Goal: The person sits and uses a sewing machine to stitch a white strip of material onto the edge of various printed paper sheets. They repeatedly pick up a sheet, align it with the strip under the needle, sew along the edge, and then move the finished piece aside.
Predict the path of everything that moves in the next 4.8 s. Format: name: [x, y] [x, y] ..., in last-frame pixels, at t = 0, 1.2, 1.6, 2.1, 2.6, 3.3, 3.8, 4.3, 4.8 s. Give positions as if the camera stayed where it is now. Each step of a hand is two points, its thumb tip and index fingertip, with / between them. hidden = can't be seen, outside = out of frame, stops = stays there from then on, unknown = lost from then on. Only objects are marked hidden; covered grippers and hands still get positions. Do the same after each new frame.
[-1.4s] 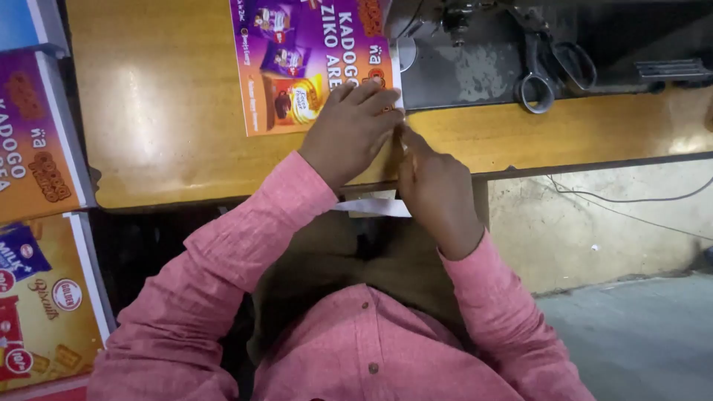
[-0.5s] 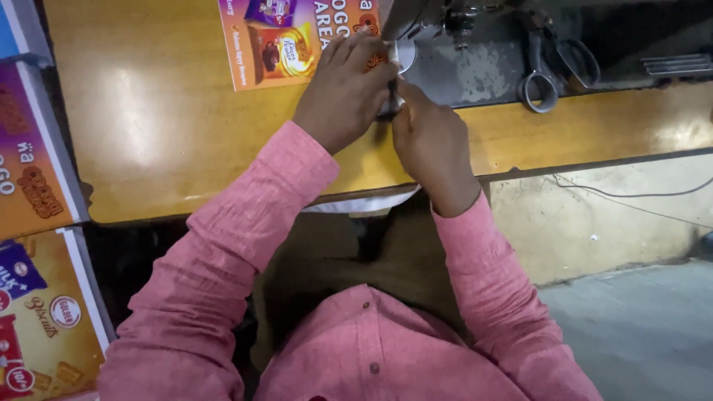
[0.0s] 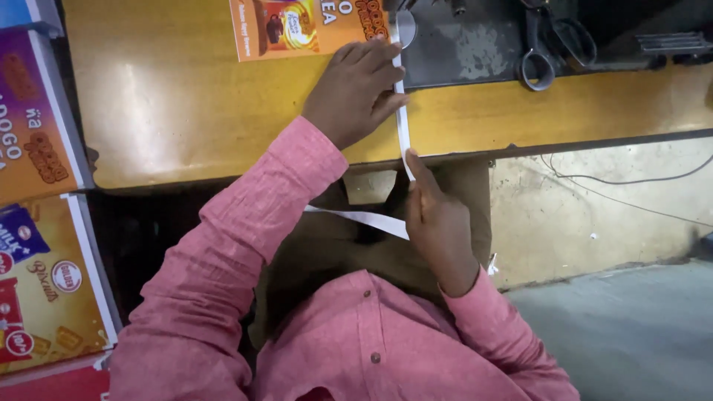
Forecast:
purple and orange Kadogo sheet: [312, 20] [313, 36] [304, 19] stops
yellow biscuit advert sheet: [39, 281] [39, 281] [39, 281] [39, 281] [39, 281] [9, 284] [12, 277] [90, 84] [315, 123]
long white fabric strip: [403, 128] [406, 139] [406, 132] [407, 134] [398, 131] [394, 123] [394, 124] [401, 133] [409, 147]
left hand: [406, 98]/[399, 84] [410, 115]/[405, 94] [412, 144]/[404, 123] [409, 125]/[403, 104] [290, 121]/[279, 92] [70, 282]/[73, 279] [72, 266]/[43, 275] [108, 131]/[67, 94] [411, 126]/[388, 104]
right hand: [417, 188]/[412, 155] [417, 207]/[413, 167] [415, 206]/[412, 172] [413, 195]/[412, 160] [413, 201]/[407, 173] [412, 205]/[407, 173] [410, 206]/[407, 173] [408, 208]/[409, 172] [418, 202]/[418, 168]

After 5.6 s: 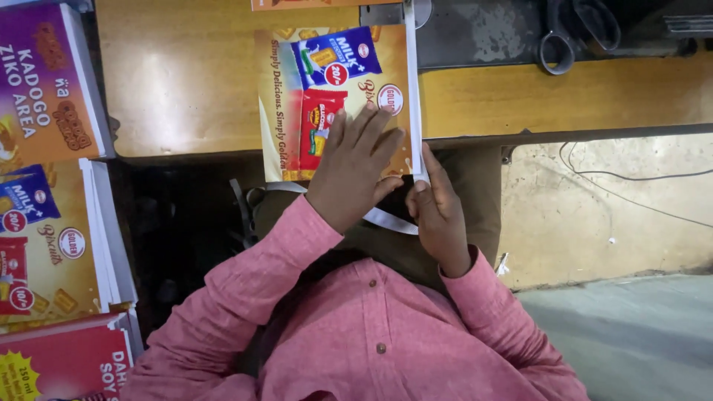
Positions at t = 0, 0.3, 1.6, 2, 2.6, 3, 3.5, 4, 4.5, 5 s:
yellow biscuit advert sheet: [338, 104] [335, 95] [334, 98] [332, 84] [333, 40] [326, 14] [317, 4] [325, 5] stops
red soy sauce advert sheet: [61, 363] [61, 363] [61, 363] [61, 363] [61, 363] [61, 363] [61, 363] [61, 363] [61, 363] [64, 388]
long white fabric strip: [417, 139] [417, 138] [414, 123] [413, 123] [415, 98] [413, 78] [411, 56] [413, 98] [419, 103] [408, 134]
left hand: [401, 180]/[402, 133] [412, 144]/[401, 111] [417, 123]/[412, 92] [417, 114]/[412, 79] [406, 104]/[409, 97] [400, 71]/[408, 68] [401, 38]/[409, 22] [412, 84]/[418, 71] [389, 205]/[391, 174] [159, 355]/[79, 343]
right hand: [420, 182]/[422, 146] [419, 184]/[422, 148] [417, 186]/[418, 152] [417, 179]/[416, 147] [421, 142]/[417, 109] [422, 105]/[414, 75] [419, 66]/[410, 37] [420, 132]/[417, 102] [421, 185]/[415, 155] [410, 194]/[407, 164]

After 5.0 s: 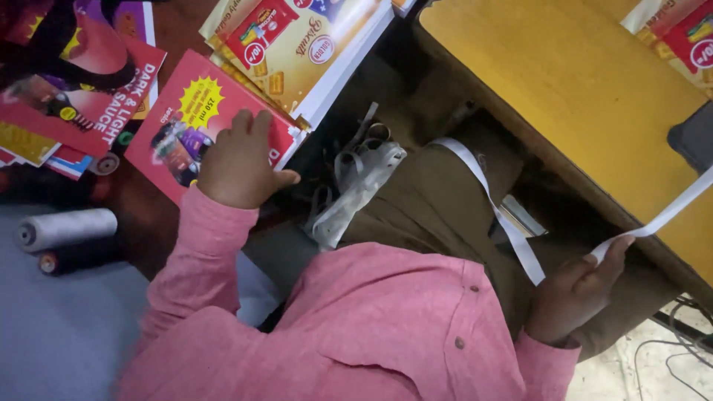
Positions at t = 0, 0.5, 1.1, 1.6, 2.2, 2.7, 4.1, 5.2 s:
red soy sauce advert sheet: [206, 136] [190, 92] [601, 88] [661, 138] [648, 165] [676, 155] [682, 138] outside
long white fabric strip: [663, 218] [671, 206] [653, 220] [657, 221] [659, 235] [659, 232] [659, 218] [676, 209]
left hand: [297, 180]/[266, 120] [187, 86]/[189, 73] [702, 154]/[711, 134] [543, 217]/[617, 196] [563, 243]/[623, 218] [639, 218]/[692, 190] [671, 211]/[711, 174] [675, 215]/[703, 181]
right hand: [596, 261]/[628, 238] [595, 260]/[621, 236] [597, 259]/[624, 236] [605, 271]/[636, 245] [615, 273]/[645, 248] [609, 271]/[641, 251] [602, 262]/[640, 240] [620, 254]/[658, 228]

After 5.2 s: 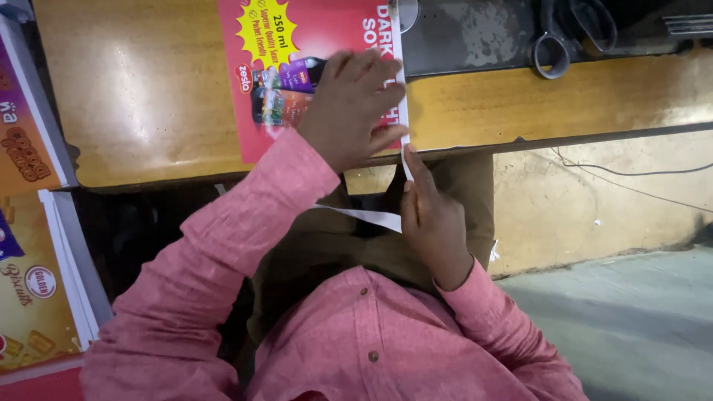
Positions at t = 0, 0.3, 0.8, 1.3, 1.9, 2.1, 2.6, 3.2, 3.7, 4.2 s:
red soy sauce advert sheet: [315, 76] [311, 79] [308, 50] [305, 13] outside outside [297, 12] stops
long white fabric strip: [404, 128] [405, 135] [403, 122] [401, 91] [397, 63] [397, 63] [405, 130] [402, 128] [399, 109] [398, 104]
left hand: [409, 133]/[397, 95] [405, 146]/[395, 127] [399, 137]/[399, 119] [391, 88]/[391, 81] [385, 62]/[387, 44] [383, 49]/[386, 40] [396, 115]/[399, 94] [421, 164]/[405, 132] [416, 160]/[406, 132] [415, 154]/[406, 129]
right hand: [412, 189]/[408, 153] [414, 196]/[409, 161] [414, 166]/[404, 131] [409, 121]/[400, 86] [404, 86]/[396, 53] [405, 82]/[396, 51] [409, 195]/[410, 157] [404, 216]/[398, 175] [402, 208]/[396, 170] [406, 202]/[401, 158]

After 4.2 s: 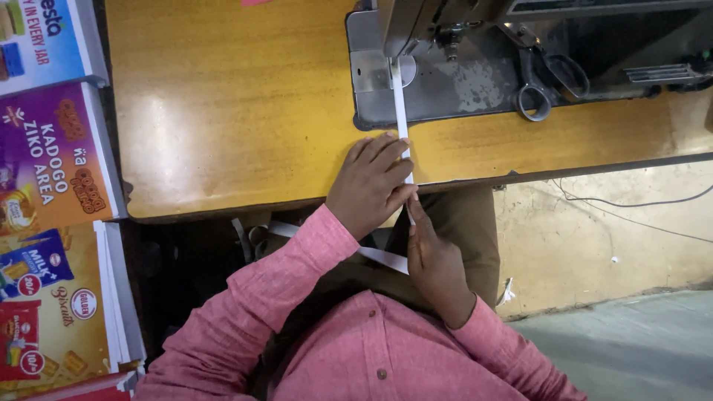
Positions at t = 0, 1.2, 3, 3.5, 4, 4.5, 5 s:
long white fabric strip: [404, 145] [406, 123] [407, 121] [397, 155] [397, 155] [397, 155] [393, 172]
black-handled scissors: [541, 70] [541, 70] hidden hidden [558, 97] stops
left hand: [420, 186]/[411, 165] [397, 126]/[395, 128] outside outside unknown
right hand: [413, 228]/[407, 190] [418, 174]/[410, 141] unknown

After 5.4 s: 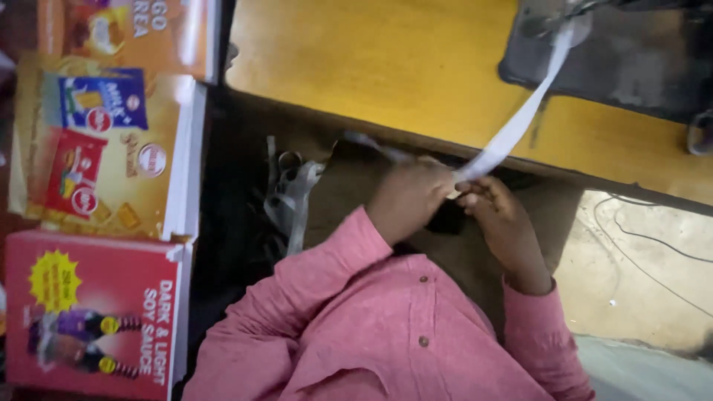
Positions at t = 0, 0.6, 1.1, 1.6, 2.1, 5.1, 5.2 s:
long white fabric strip: [501, 145] [547, 147] [546, 140] [536, 122] [531, 136] hidden [537, 110]
left hand: [464, 195]/[447, 190] [520, 294]/[503, 287] [507, 279]/[494, 269] [555, 114]/[589, 68] [547, 115]/[553, 87] outside outside
right hand: [469, 195]/[468, 175] [538, 168]/[528, 156] [547, 171]/[562, 131] [531, 182]/[547, 141] [525, 185]/[541, 153] unknown

